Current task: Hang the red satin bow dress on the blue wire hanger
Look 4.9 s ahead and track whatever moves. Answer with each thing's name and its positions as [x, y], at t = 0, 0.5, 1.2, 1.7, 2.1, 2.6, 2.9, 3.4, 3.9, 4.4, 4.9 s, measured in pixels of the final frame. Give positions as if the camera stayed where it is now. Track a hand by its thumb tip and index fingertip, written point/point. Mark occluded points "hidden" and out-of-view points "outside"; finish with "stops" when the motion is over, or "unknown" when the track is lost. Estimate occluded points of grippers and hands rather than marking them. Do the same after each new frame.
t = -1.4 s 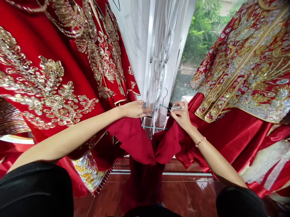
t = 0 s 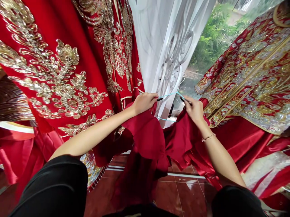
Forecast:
red satin bow dress: [155, 156] [154, 157] [158, 153] [160, 147] [165, 148] [167, 150] [172, 150] [176, 149] [167, 152] [164, 152] [159, 155]
blue wire hanger: [172, 104] [166, 109] [164, 109] [164, 109] [168, 107] [172, 107] [182, 108] [184, 97] [175, 114] [172, 113] [162, 119]
left hand: [156, 98]/[158, 99] [152, 104]/[153, 105] [136, 131]/[138, 124] [153, 115]/[152, 103] [153, 102]/[153, 102] [154, 103]/[155, 103] [163, 101]/[165, 101] [162, 91]/[163, 91] [159, 107]/[159, 107] [155, 109]/[156, 109] [147, 117]/[149, 117]
right hand: [185, 101]/[180, 96] [178, 105]/[173, 103] [195, 137]/[198, 131] [175, 117]/[180, 108] [186, 106]/[186, 111] [188, 109]/[190, 115] [198, 110]/[199, 116] [202, 97]/[205, 104] [192, 115]/[193, 119] [187, 114]/[189, 119] [176, 119]/[176, 123]

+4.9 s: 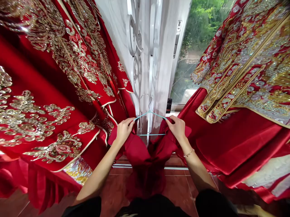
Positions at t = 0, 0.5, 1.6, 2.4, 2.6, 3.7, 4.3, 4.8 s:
red satin bow dress: [149, 162] [149, 158] [147, 157] [147, 158] [148, 158] [146, 152] stops
blue wire hanger: [150, 121] [154, 118] [149, 115] stops
left hand: [135, 121]/[137, 119] [137, 118]/[140, 116] [131, 120]/[136, 111] [131, 124]/[133, 109] [130, 125]/[132, 109] [113, 116]/[117, 116] [112, 111]/[112, 116] [111, 115]/[114, 116]
right hand: [167, 118]/[169, 122] [172, 118]/[173, 121] [172, 121]/[172, 109] [171, 121]/[174, 113] [175, 122]/[175, 111] [185, 117]/[181, 114] [182, 118]/[180, 119] [184, 121]/[178, 120]

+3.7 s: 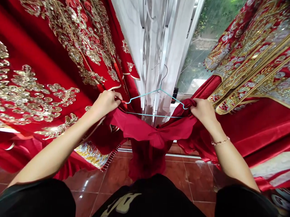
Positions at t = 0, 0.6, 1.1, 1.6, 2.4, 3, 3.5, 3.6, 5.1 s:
red satin bow dress: [152, 139] [151, 139] [151, 139] [151, 140] [150, 141] [149, 141] [150, 139] [149, 139] [148, 148]
right hand: [194, 106]/[189, 103] [191, 107]/[188, 108] [193, 110]/[186, 109] [192, 109]/[186, 109] [190, 107]/[186, 104] [185, 110]/[182, 105] [192, 106]/[190, 107] [193, 106]/[190, 108] unknown

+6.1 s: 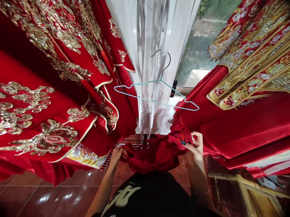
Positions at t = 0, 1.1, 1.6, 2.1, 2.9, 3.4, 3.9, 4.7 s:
red satin bow dress: [154, 154] [160, 154] [164, 156] [164, 156] [161, 157] [159, 161] [159, 163] [158, 159]
right hand: [183, 141]/[192, 135] [191, 144]/[199, 136] [192, 149]/[203, 140] [196, 146]/[206, 137] [182, 142]/[190, 136] [174, 146]/[180, 141] [172, 146]/[178, 142] [185, 144]/[181, 138]

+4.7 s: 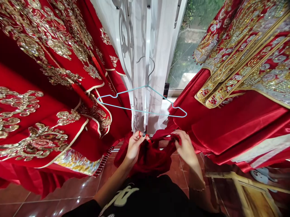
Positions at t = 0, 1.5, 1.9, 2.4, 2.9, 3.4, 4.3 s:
red satin bow dress: [150, 158] [145, 152] [143, 154] [136, 156] [136, 156] [143, 149] [144, 151]
blue wire hanger: [146, 99] [146, 99] [146, 99] [153, 100] [150, 100] [145, 99] [145, 99]
left hand: [147, 135]/[144, 139] [106, 120]/[108, 113] [106, 121]/[108, 115] [105, 113]/[106, 108] [112, 110]/[118, 108] [105, 127]/[111, 121] [101, 145]/[94, 147]
right hand: [176, 142]/[172, 137] [196, 124]/[198, 113] [176, 117]/[174, 111] [180, 103]/[178, 101] [176, 101]/[174, 101] [190, 115]/[188, 110] [182, 133]/[181, 132]

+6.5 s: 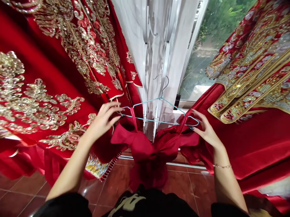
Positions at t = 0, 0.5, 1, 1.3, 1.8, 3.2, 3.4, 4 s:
red satin bow dress: [152, 151] [154, 150] [151, 144] [153, 147] [158, 150] [154, 150] [153, 151] [151, 150]
left hand: [122, 118]/[125, 113] [119, 129]/[114, 132] unknown
right hand: [191, 126]/[193, 114] [197, 136]/[190, 132] [203, 126]/[206, 127] [199, 126]/[202, 126] [198, 125]/[202, 126] unknown

